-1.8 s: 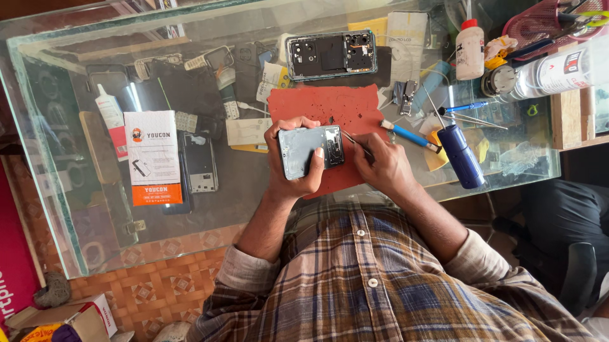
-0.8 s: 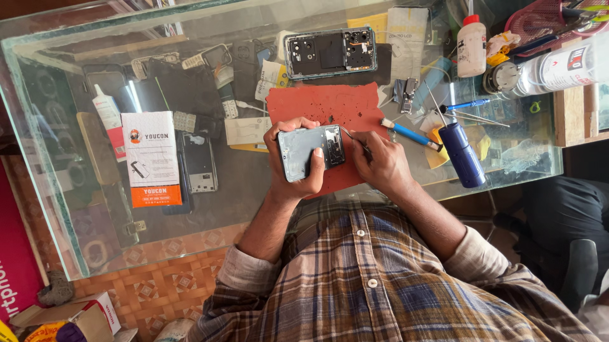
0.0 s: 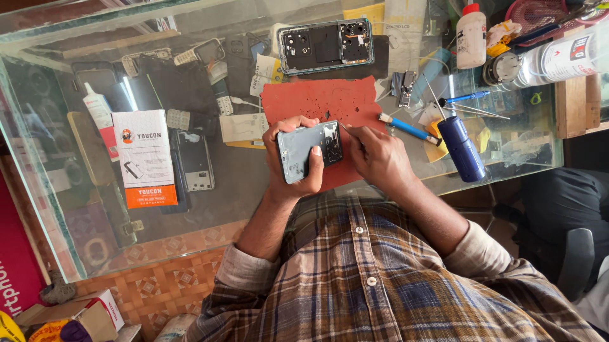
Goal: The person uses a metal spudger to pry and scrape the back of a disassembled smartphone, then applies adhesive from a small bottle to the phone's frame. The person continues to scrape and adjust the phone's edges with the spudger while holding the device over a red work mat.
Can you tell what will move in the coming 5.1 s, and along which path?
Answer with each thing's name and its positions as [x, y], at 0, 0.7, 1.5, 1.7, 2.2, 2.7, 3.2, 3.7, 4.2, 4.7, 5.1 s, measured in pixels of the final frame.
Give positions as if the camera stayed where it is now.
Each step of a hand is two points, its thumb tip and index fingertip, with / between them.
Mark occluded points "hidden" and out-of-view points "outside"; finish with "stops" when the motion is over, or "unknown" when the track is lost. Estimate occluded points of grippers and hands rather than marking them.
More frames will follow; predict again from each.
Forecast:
gray smartphone panel: [309, 150] [310, 150] [309, 151] [309, 150] [309, 151] [311, 153] [311, 154] [297, 135] [285, 117] [299, 130] [305, 140]
thin metal spudger: [356, 140] [354, 139] [353, 139] [352, 137] [351, 140] [355, 162] [354, 161] [346, 128] [345, 127] [341, 139] [328, 123]
left hand: [316, 149]/[292, 126] [317, 150]/[290, 126] [316, 148]/[292, 125] [315, 148]/[291, 125] [316, 148]/[290, 125] [316, 149]/[292, 130] [316, 150]/[291, 129] [298, 131]/[266, 107] [278, 111]/[249, 94] [294, 116]/[278, 104] [304, 125]/[290, 104]
right hand: [353, 141]/[351, 132] [353, 141]/[353, 134] [352, 145]/[347, 129] [355, 145]/[352, 135] [354, 147]/[352, 140] [360, 171]/[356, 162] [361, 173]/[355, 162] [350, 141]/[345, 129] [349, 141]/[343, 127] [347, 153]/[341, 137] [330, 137]/[324, 123]

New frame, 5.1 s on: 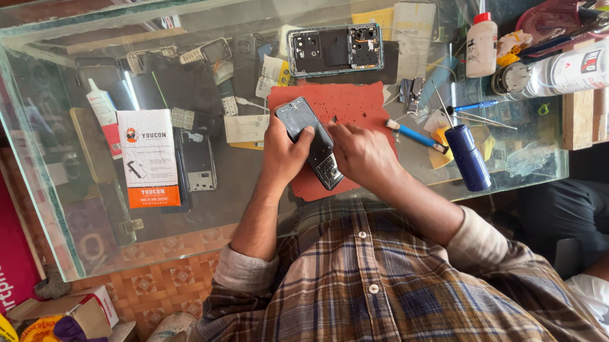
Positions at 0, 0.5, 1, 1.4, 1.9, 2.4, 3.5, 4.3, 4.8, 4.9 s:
thin metal spudger: [334, 127] [313, 107] [312, 108] [313, 107] [312, 109] [312, 108] [317, 104] [364, 186] [427, 116] [425, 113]
right hand: [335, 141]/[330, 127] [320, 119]/[311, 103] [318, 120]/[309, 102] [318, 119]/[310, 101] [315, 121]/[308, 105] [316, 121]/[309, 105] [322, 119]/[314, 102] [361, 195]/[355, 187] [417, 132]/[417, 117] [423, 127]/[421, 110]

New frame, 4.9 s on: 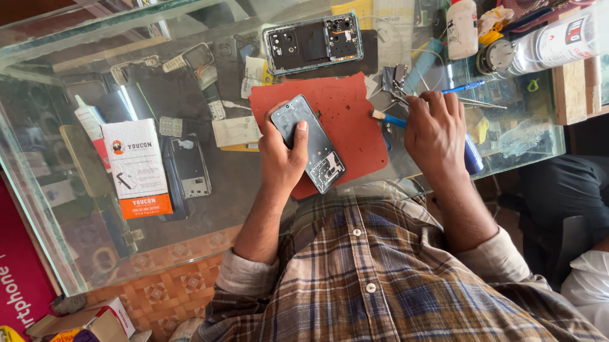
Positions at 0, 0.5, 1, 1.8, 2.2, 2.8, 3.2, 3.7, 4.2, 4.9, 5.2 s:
gray smartphone panel: [307, 143] [311, 147] [312, 147] [313, 148] [312, 146] [311, 147] [309, 145] [310, 146] [309, 146] [305, 143] [288, 128]
small blue-handled brush: [402, 123] [388, 121] [335, 111] [338, 117] [338, 114] [382, 167] [364, 166] [362, 166] [361, 165] [378, 180] [359, 142]
left hand: [301, 124]/[287, 107] [307, 124]/[297, 106] [307, 123]/[300, 106] [307, 123]/[299, 106] [306, 122]/[297, 105] [304, 123]/[295, 107] [302, 122]/[292, 105] [301, 122]/[292, 105] [302, 122]/[293, 106] [297, 120]/[285, 103] [278, 122]/[252, 106]
right hand: [412, 115]/[408, 98] [377, 120]/[386, 111] [336, 119]/[326, 106] [340, 130]/[327, 113] [340, 130]/[328, 112] [383, 174]/[374, 164] [365, 174]/[355, 161] [362, 169]/[352, 155] [362, 178]/[346, 155] [380, 191]/[368, 176] [362, 154]/[356, 136]

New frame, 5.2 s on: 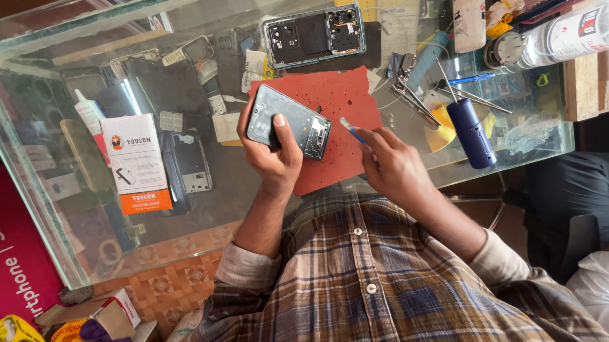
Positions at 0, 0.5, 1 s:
small blue-handled brush: [361, 139] [353, 143] [355, 155]
right hand: [364, 150]/[358, 132] [354, 160]/[343, 137] [354, 156]/[345, 140]

